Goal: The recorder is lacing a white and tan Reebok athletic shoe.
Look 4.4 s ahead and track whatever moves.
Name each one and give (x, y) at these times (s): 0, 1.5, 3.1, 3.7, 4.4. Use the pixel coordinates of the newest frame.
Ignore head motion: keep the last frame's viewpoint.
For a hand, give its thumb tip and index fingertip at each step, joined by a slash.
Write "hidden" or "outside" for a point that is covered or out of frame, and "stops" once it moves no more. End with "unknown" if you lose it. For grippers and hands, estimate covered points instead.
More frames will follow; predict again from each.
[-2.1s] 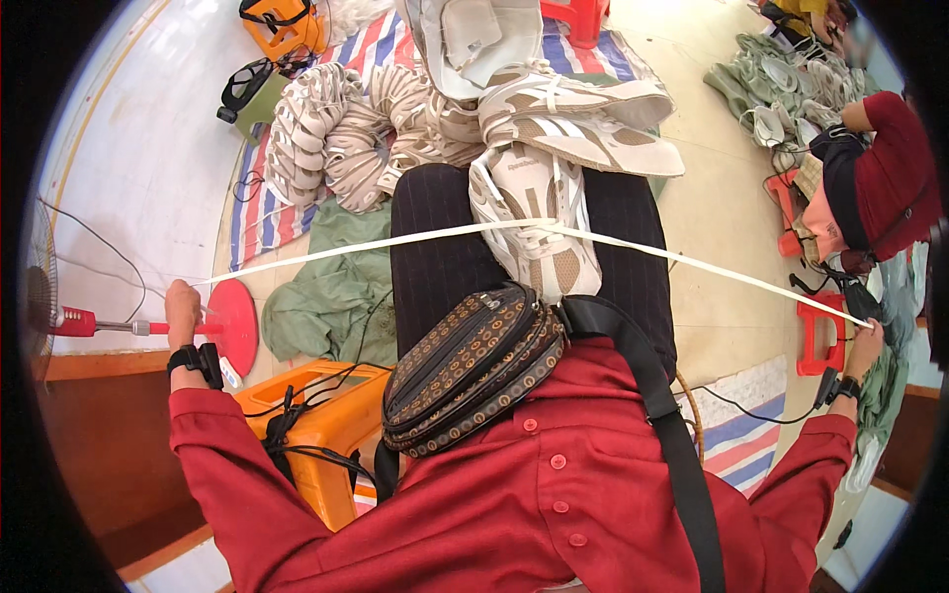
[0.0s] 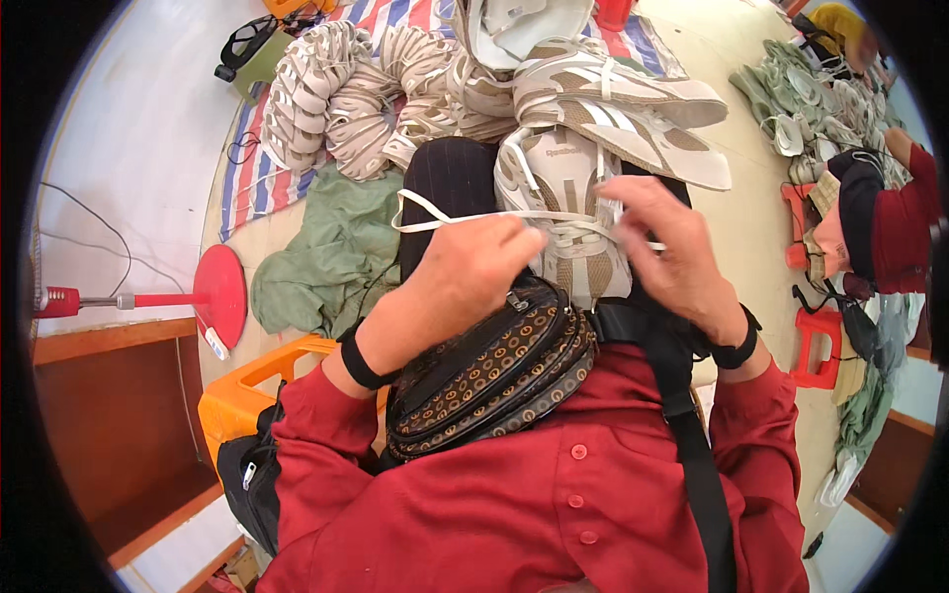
white flat shoelace: (552, 219) (545, 222) (540, 232) (531, 232) (522, 231)
left hand: (522, 248)/(532, 235) (534, 251)/(525, 251) (530, 227)/(529, 223) stops
right hand: (626, 224)/(608, 195) (553, 264)/(559, 250) (558, 193)/(556, 193) (560, 223)/(553, 219) (537, 232)/(555, 219)

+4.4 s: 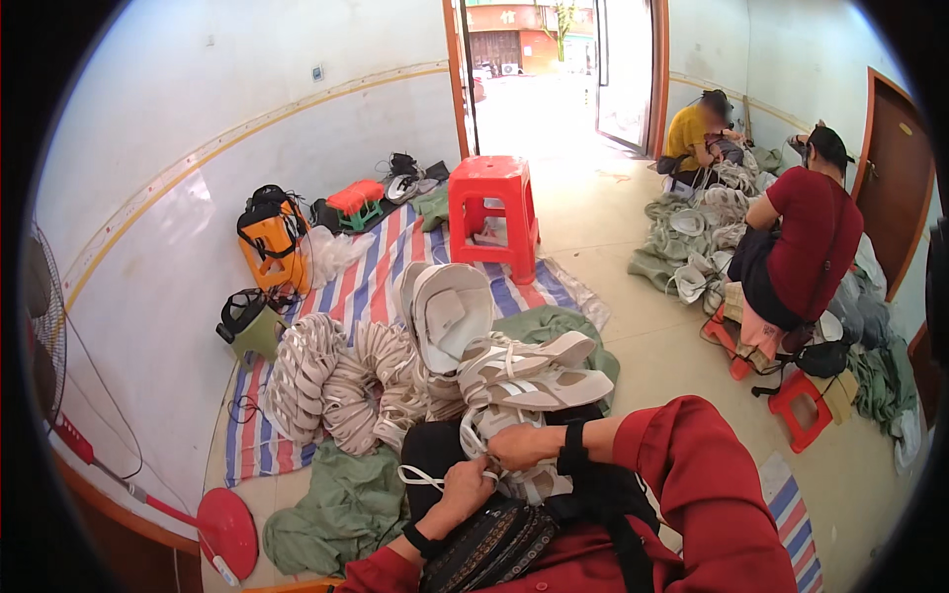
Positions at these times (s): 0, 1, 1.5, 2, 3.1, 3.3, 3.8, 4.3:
white flat shoelace: (489, 474) (515, 456) (520, 456) (522, 456) (511, 462) (511, 463) (520, 458) (525, 460)
left hand: (491, 473)/(491, 467) (478, 482)/(479, 483) (500, 490)/(496, 487) (489, 469)/(489, 453) (501, 494)/(507, 487) (496, 499)/(501, 492) (492, 498)/(498, 488) (493, 493)/(499, 482)
right hand: (499, 472)/(511, 460) (675, 336)/(674, 332) (772, 298)/(777, 300) (581, 442)/(570, 431) (528, 449)/(529, 444) (529, 448)/(529, 442) (553, 433)/(551, 428) (577, 458)/(591, 454)

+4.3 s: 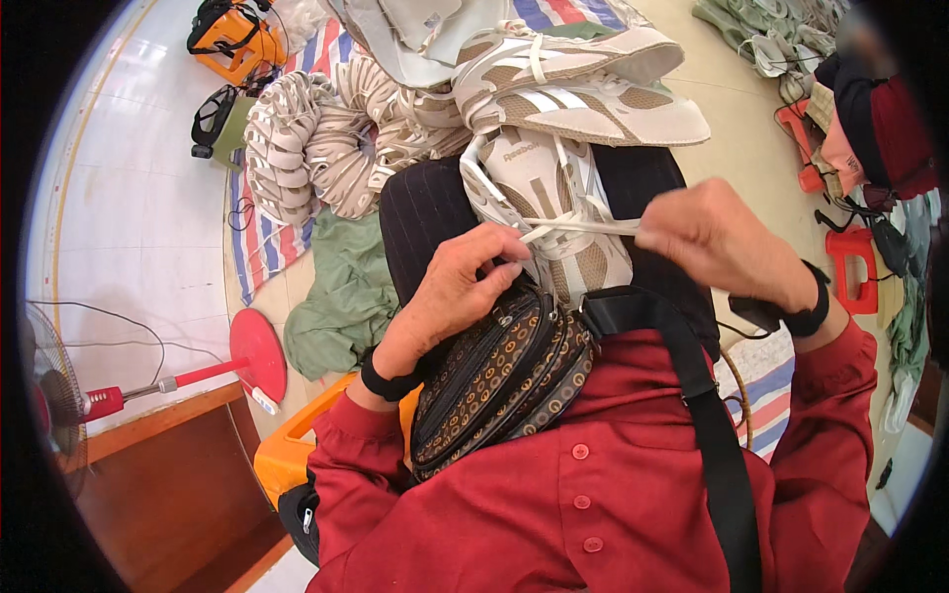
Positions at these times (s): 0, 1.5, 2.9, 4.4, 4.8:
white flat shoelace: (564, 225) (574, 190) (555, 212) (557, 214) (546, 214)
left hand: (512, 272)/(521, 255) (555, 192)/(560, 197) (308, 253)/(305, 252) (468, 253)/(469, 247) (358, 275)/(357, 272)
right hand: (649, 240)/(670, 238) (598, 211)/(584, 190) (735, 147)/(711, 164) (627, 179)/(621, 180) (592, 197)/(598, 200)

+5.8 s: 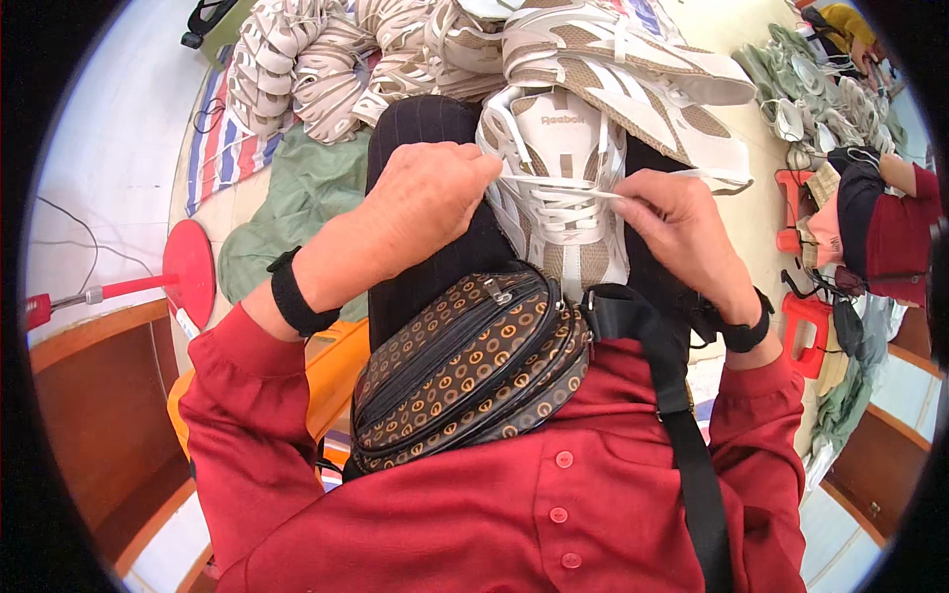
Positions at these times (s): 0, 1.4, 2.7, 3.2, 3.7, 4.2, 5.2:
white flat shoelace: (560, 193) (560, 185) (555, 186) (556, 188) (545, 185) (539, 186) (562, 195)
left hand: (473, 189)/(491, 172) (349, 203)/(354, 188) (209, 208)/(209, 216) (160, 241)/(167, 240) (145, 258)/(149, 256) (146, 274)/(150, 272) (494, 176)/(503, 170)
right hand: (623, 205)/(625, 194) (751, 214)/(754, 204) (840, 258)/(834, 251) (852, 309)/(852, 296) (774, 245)/(767, 232) (608, 170)/(603, 165) (620, 178)/(610, 166)

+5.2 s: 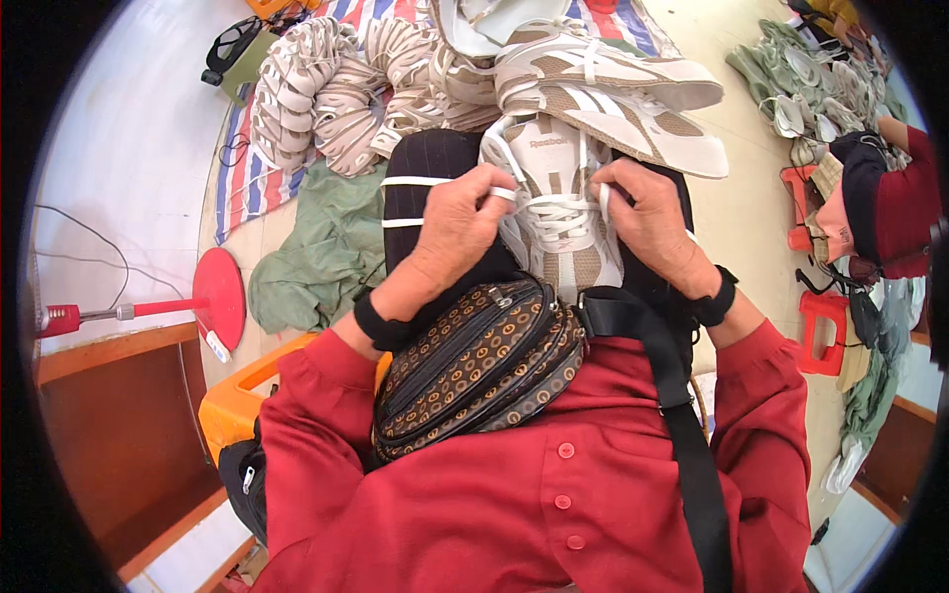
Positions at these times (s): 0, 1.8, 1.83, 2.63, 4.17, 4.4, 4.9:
left hand: (496, 198)/(504, 192) (515, 202)/(512, 193) (515, 201)/(512, 193) (504, 205)/(507, 194) (529, 196)/(515, 194) (522, 200)/(510, 198) (538, 279)/(546, 270)
right hand: (608, 190)/(597, 180) (616, 189)/(604, 182) (617, 189)/(605, 180) (607, 190)/(594, 178) (585, 187)/(586, 184) (577, 187)/(576, 181) (516, 161)/(522, 156)

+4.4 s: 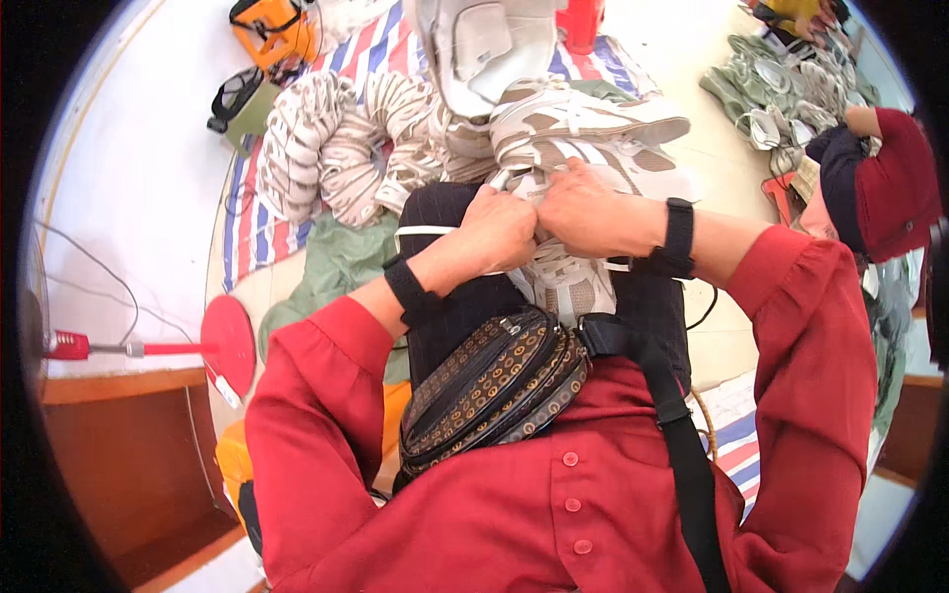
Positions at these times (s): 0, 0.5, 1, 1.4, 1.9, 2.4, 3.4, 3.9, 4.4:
white flat shoelace: (552, 259) (542, 247) (570, 307) (557, 239) (561, 240) (561, 240) (548, 241) (550, 241) (555, 234)
left hand: (523, 241)/(512, 240) (543, 310)/(549, 301) (627, 558)/(639, 542) (561, 118)/(555, 81) (522, 253)/(523, 236) (503, 243)/(506, 237) (419, 256)/(422, 244) (512, 273)/(501, 270) (513, 265)/(517, 271)
right hand: (571, 226)/(569, 221) (516, 208)/(521, 202) (350, 274)/(346, 265) (628, 262)/(609, 231) (621, 234)/(621, 230) (625, 210)/(615, 207) (592, 255)/(587, 249) (609, 205)/(579, 225) (714, 172)/(686, 198)

